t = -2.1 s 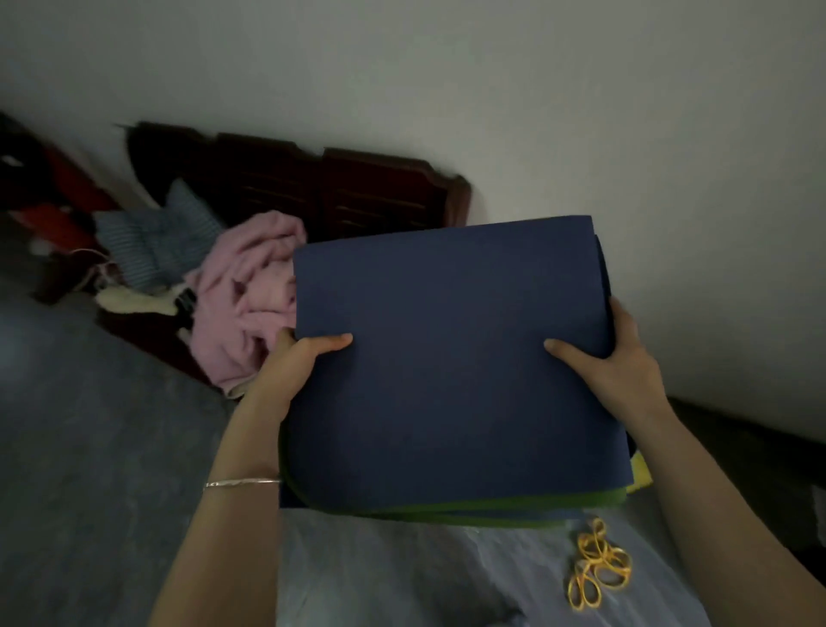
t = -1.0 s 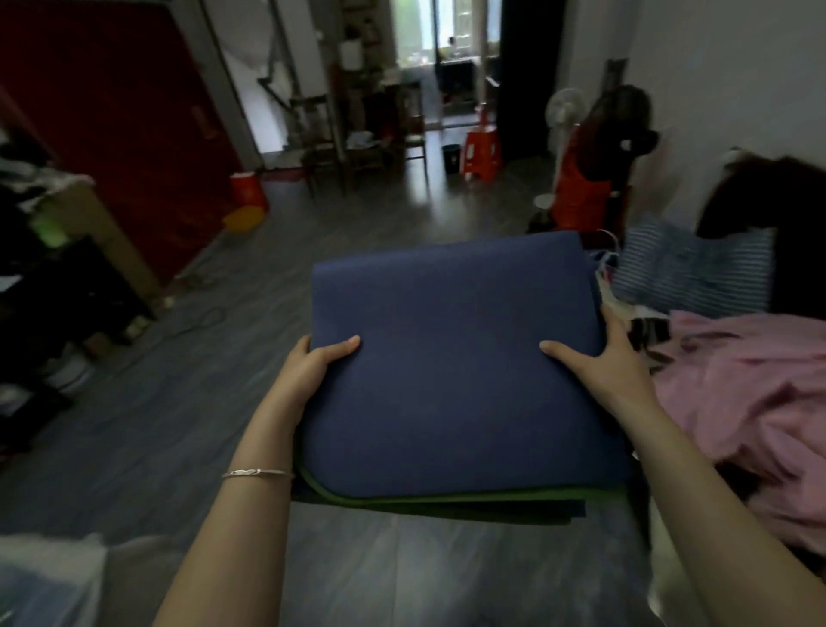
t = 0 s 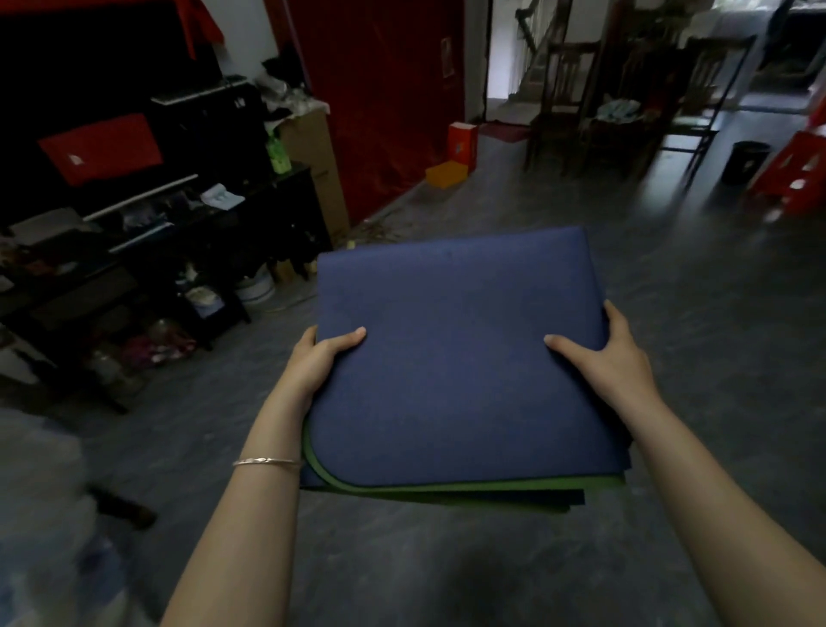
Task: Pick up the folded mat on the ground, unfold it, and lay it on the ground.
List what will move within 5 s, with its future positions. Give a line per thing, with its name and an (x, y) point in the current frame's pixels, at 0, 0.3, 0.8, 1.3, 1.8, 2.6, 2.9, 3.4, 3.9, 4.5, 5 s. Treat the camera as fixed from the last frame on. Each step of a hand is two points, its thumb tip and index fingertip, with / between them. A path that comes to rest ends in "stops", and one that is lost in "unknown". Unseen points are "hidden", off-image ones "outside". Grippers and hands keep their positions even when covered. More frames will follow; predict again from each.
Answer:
blue and green foldable mat: (461, 366) (425, 289) (384, 267) (357, 292) (359, 361) (378, 411) (376, 405) (374, 375) (355, 340) (422, 240) (449, 195)
left hand: (367, 328)/(345, 322) (350, 286)/(328, 294) (330, 276)/(315, 285) (315, 300)/(302, 308) (332, 366)/(323, 374) (353, 412)/(344, 426) (354, 404)/(345, 416) (355, 370)/(351, 372) (370, 305)/(367, 307) (435, 206)/(431, 206) (459, 165)/(455, 165)
right hand: (548, 335)/(607, 301) (477, 267)/(512, 241) (414, 233)/(428, 213) (377, 262)/(387, 245) (373, 329)/(377, 314) (386, 381)/(390, 368) (377, 382)/(375, 373) (361, 379)/(351, 367) (380, 316)/(369, 302) (448, 214)/(430, 208) (471, 177)/(455, 169)

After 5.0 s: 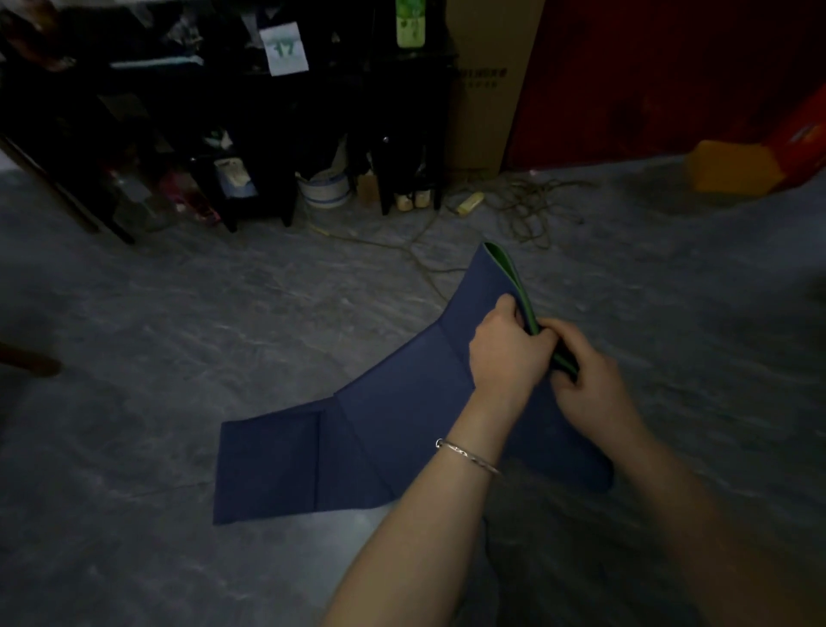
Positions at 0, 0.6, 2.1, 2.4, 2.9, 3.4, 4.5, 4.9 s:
blue and green foldable mat: (394, 420) (458, 413) (437, 419) (450, 408) (454, 414) (427, 430) stops
left hand: (545, 330)/(524, 328) (628, 331)/(613, 326) (633, 389)/(614, 382) (627, 396)/(614, 383) (608, 412)/(606, 400) (601, 366)/(594, 350) (271, 448)/(255, 410) (140, 471)/(124, 440)
right hand: (562, 376)/(538, 320) (634, 367)/(618, 326) (622, 399)/(630, 377) (628, 400)/(635, 380) (611, 405)/(622, 392) (615, 370)/(622, 354) (342, 440)/(351, 387) (198, 468)/(221, 413)

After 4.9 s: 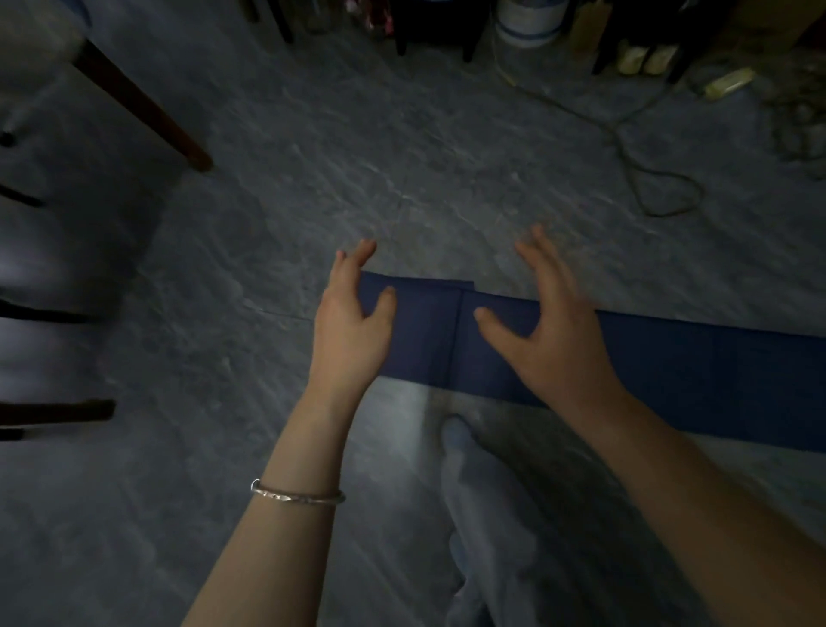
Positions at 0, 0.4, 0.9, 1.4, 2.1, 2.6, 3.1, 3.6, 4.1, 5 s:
blue and green foldable mat: (632, 371) (632, 371) (632, 371) (415, 307) (385, 322) (428, 293) (476, 303) (446, 280) (409, 293) (397, 309)
left hand: (386, 284)/(371, 235) (295, 225)/(287, 191) (296, 259)/(299, 236) (326, 292)/(329, 277) (328, 293)/(333, 273) (368, 283)/(376, 264) (396, 302)/(409, 287) (351, 247)/(345, 239) (310, 269)/(302, 268) (316, 287)/(317, 268)
right hand: (476, 308)/(513, 241) (340, 247)/(371, 197) (307, 269)/(330, 240) (341, 285)/(359, 268) (354, 277)/(355, 275) (357, 288)/(355, 277) (394, 298)/(391, 272) (378, 272)/(377, 248) (336, 280)/(329, 251) (345, 286)/(351, 271)

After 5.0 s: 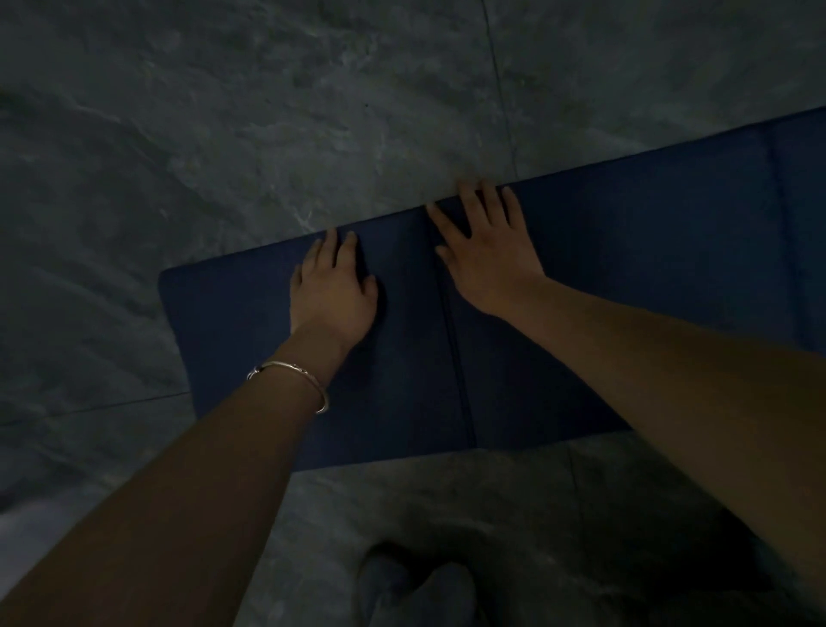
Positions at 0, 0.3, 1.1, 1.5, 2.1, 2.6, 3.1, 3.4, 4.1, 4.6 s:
blue and green foldable mat: (632, 246) (745, 225) (745, 225) (745, 225) (808, 215) outside outside outside stops
left hand: (370, 275)/(347, 228) (464, 310)/(427, 227) (825, 504)/(760, 372) (747, 452)/(665, 377) (660, 430)/(646, 396) outside outside (712, 3)/outside (699, 108)/(657, 42) (587, 281)/(529, 236)
right hand: (441, 244)/(437, 196) (585, 280)/(570, 200) outside outside outside outside outside outside outside (789, 267)/(766, 202)

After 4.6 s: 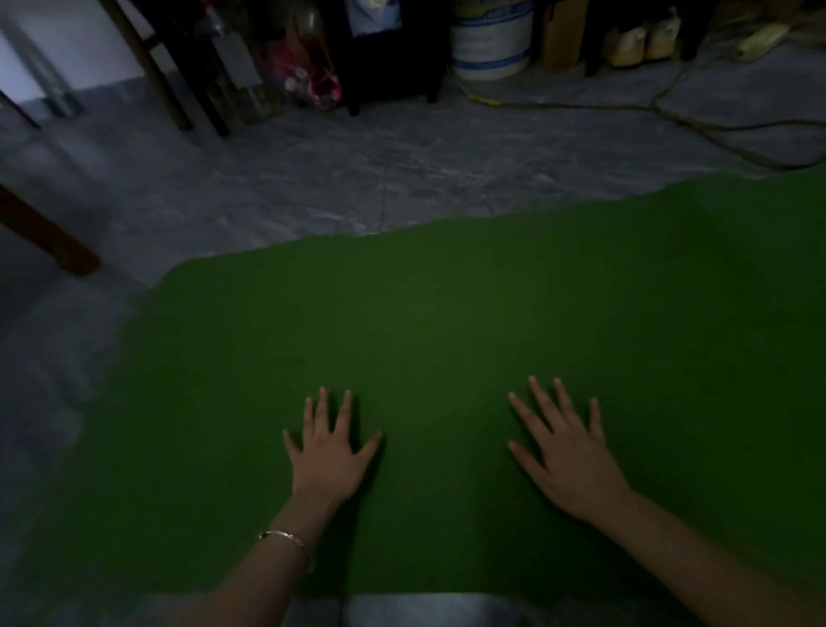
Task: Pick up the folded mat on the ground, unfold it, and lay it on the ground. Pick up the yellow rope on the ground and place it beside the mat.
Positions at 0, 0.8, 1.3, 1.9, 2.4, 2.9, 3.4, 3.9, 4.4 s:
left hand: (380, 430)/(346, 387) (376, 433)/(339, 388) (372, 456)/(340, 413) (240, 130)/(178, 87) unknown
right hand: (511, 438)/(514, 392) (553, 432)/(572, 376) (593, 436)/(609, 390) (625, 44)/outside unknown

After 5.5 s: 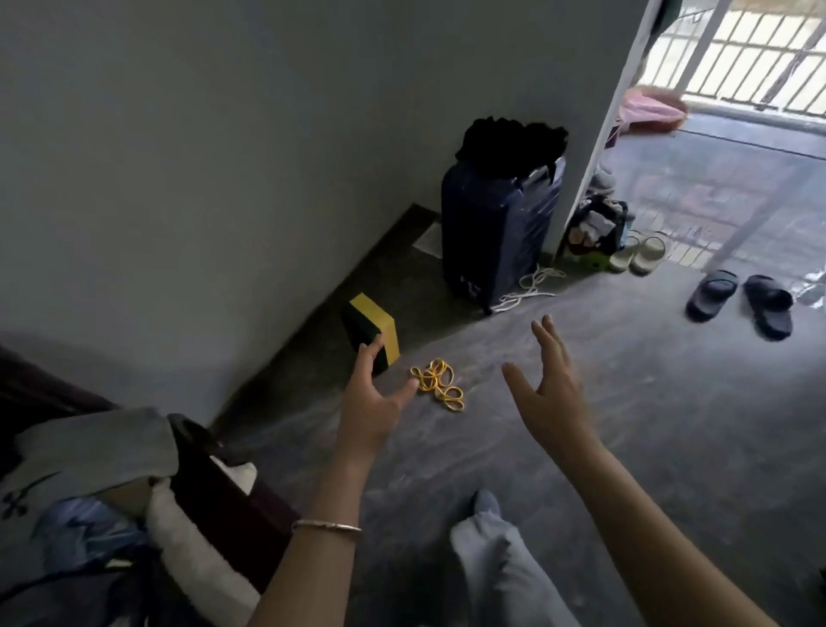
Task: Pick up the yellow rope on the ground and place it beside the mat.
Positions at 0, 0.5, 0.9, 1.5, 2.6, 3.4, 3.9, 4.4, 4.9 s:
yellow rope: (436, 384) (436, 384) (436, 384) (438, 378) (611, 243) hidden hidden hidden hidden
left hand: (416, 375)/(382, 329) (429, 358)/(412, 336) (439, 388)/(428, 365) (436, 387)/(433, 372) (614, 238)/(627, 222) unknown
right hand: (505, 363)/(534, 319) (465, 357)/(472, 331) (450, 400)/(450, 376) (443, 393)/(439, 378) (610, 257)/(616, 238) unknown

